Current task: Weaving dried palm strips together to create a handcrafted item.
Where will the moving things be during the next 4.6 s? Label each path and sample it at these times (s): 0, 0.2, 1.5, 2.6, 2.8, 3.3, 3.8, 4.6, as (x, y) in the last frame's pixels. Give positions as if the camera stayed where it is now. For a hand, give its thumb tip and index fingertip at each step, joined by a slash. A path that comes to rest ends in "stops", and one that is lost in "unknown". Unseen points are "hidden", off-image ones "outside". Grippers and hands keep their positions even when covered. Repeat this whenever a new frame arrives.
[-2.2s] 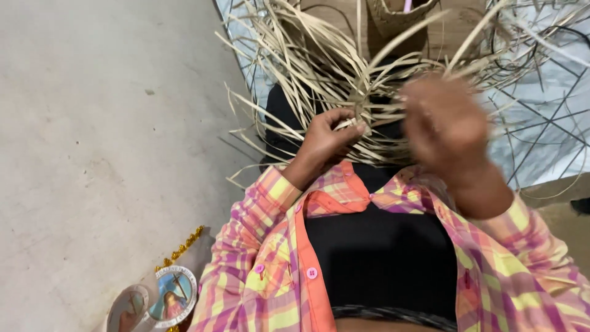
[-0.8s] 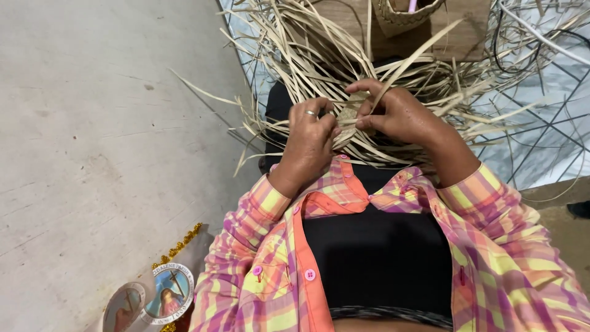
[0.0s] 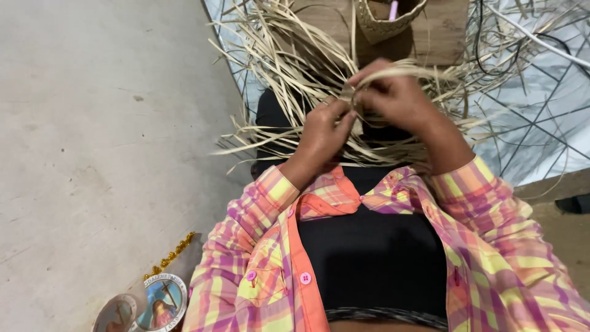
partly woven bundle of dried palm strips: (350, 96) (350, 97) (346, 100) (350, 105) (350, 105) (350, 107) (346, 103) (351, 113)
left hand: (355, 114)/(354, 110) (348, 113)/(350, 122) (352, 103)/(326, 75) (352, 98)/(334, 92) (347, 99)/(330, 99) (349, 105)/(335, 112) (348, 118)/(345, 120) (348, 130)/(351, 127)
right hand: (357, 101)/(352, 84) (364, 94)/(359, 89) (356, 113)/(354, 101) (362, 120)/(363, 108) (364, 118)/(362, 108) (361, 115)/(360, 108) (351, 96)/(348, 92) (373, 136)/(375, 129)

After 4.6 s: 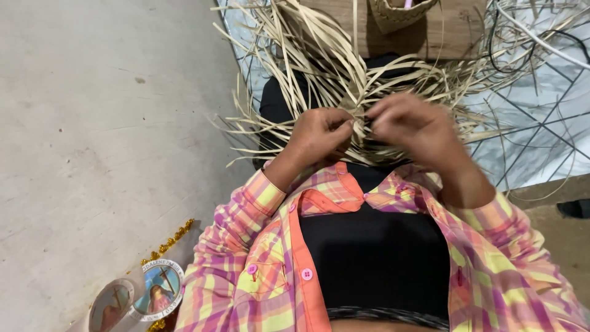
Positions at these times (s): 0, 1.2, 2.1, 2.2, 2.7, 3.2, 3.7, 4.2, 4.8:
partly woven bundle of dried palm strips: (354, 111) (352, 107) (350, 110) (347, 110) (341, 110) (341, 107) (346, 113) (345, 107) (343, 112)
left hand: (350, 128)/(353, 124) (346, 117)/(349, 121) (341, 114)/(338, 113) (342, 120)/(339, 114) (328, 117)/(331, 121) (339, 121)/(342, 116) (343, 122)/(345, 121) (338, 121)/(340, 122) (330, 112)/(329, 101)
right hand: (376, 135)/(378, 127) (465, 27)/(462, 27) (327, 164)/(332, 163) (326, 165)/(332, 164) (359, 132)/(356, 122) (345, 110)/(341, 94) (360, 140)/(354, 138) (356, 94)/(346, 91) (346, 122)/(356, 114)

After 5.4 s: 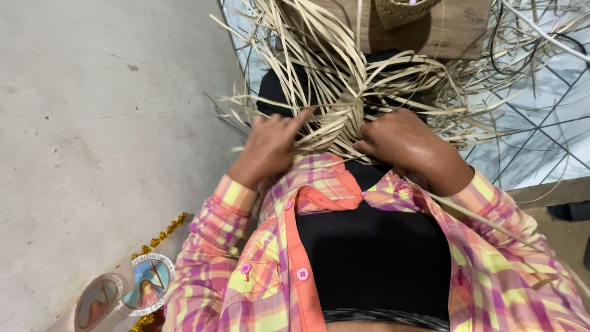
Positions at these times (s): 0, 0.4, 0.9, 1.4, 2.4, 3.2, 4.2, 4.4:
partly woven bundle of dried palm strips: (350, 107) (344, 104) (332, 102) (331, 103) (329, 111) (332, 103) (330, 109) (323, 110)
left hand: (297, 146)/(309, 107) (204, 144)/(187, 90) (326, 99)/(322, 96) (320, 103)/(320, 100) (322, 115)/(320, 120) (326, 121)/(323, 127) (322, 123)/(312, 130) (322, 132)/(317, 126)
right hand: (360, 145)/(379, 144) (354, 141)/(364, 143) (340, 138)/(354, 142) (433, 120)/(434, 128) (330, 140)/(340, 138) (303, 21)/(287, 14) (344, 145)/(352, 144) (358, 95)/(362, 89)

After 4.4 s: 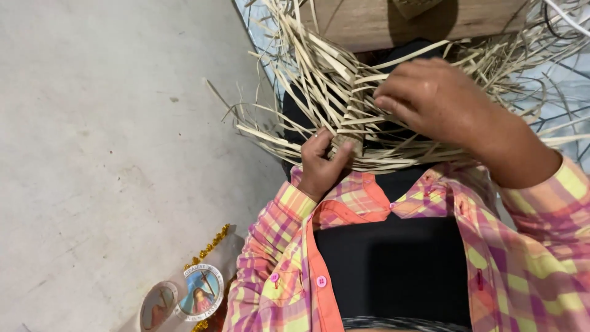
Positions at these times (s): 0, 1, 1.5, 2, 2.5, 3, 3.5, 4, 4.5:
left hand: (351, 144)/(345, 138) (337, 142)/(342, 151) (343, 157)/(346, 159) (341, 160)/(340, 168) (341, 161)/(343, 166) (341, 158)/(341, 162) (341, 150)/(335, 168) (341, 152)/(336, 169) (342, 151)/(340, 165)
right hand: (380, 104)/(384, 96) (376, 151)/(376, 124) (486, 145)/(466, 114) (375, 61)/(366, 56) (373, 89)/(364, 78) (375, 85)/(369, 78) (377, 87)/(371, 80) (376, 88)/(369, 83) (375, 96)/(372, 86)

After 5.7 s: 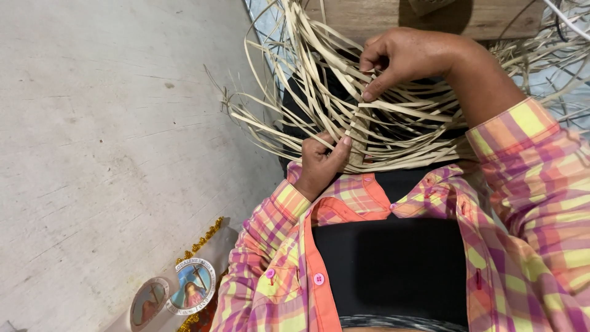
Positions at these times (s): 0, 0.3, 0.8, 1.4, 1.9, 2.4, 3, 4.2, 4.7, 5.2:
partly woven bundle of dried palm strips: (358, 124) (358, 123) (358, 123) (357, 124) (358, 126) (360, 127) (363, 127) (368, 122) (371, 119) (375, 119)
left hand: (346, 140)/(349, 152) (346, 134)/(350, 145) (347, 136)/(354, 129) (346, 137)/(352, 142) (348, 137)/(356, 132) (351, 130)/(354, 134) (354, 129)/(358, 126) (365, 134)/(366, 130) (371, 127)/(373, 122) (372, 122)/(356, 123)
right hand: (370, 102)/(373, 83) (370, 101)/(374, 83) (370, 101)/(378, 88) (369, 103)/(368, 92) (367, 113)/(367, 99) (367, 115)/(372, 104) (369, 116)/(370, 107) (389, 125)/(392, 114) (390, 121)/(395, 112) (392, 113)/(400, 105)

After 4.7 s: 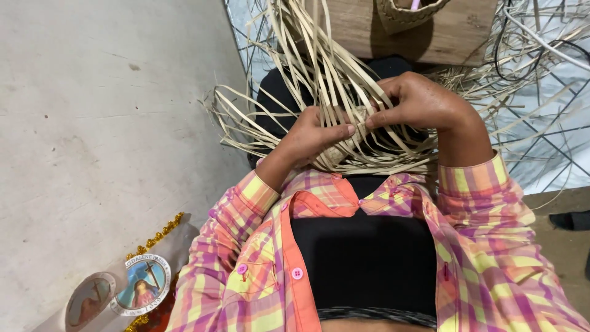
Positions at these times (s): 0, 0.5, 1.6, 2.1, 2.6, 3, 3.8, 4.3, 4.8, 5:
partly woven bundle of dried palm strips: (352, 124) (355, 124) (351, 125) (350, 122) (348, 121) (347, 122) (349, 130) (342, 126) (340, 112) (339, 113)
left hand: (353, 131)/(354, 127) (358, 125)/(344, 123) (180, 15)/outside (346, 96)/(350, 98) (352, 107)/(341, 100) (356, 96)/(356, 112) (361, 112)/(356, 125) (344, 107)/(343, 114) (326, 88)/(331, 61) (321, 107)/(327, 95)
right hand: (369, 127)/(375, 120) (372, 120)/(379, 114) (364, 114)/(371, 110) (367, 108)/(372, 111) (376, 77)/(388, 34) (371, 109)/(346, 75) (372, 127)/(353, 81) (356, 119)/(334, 84) (348, 92)/(344, 82) (344, 91)/(346, 87)

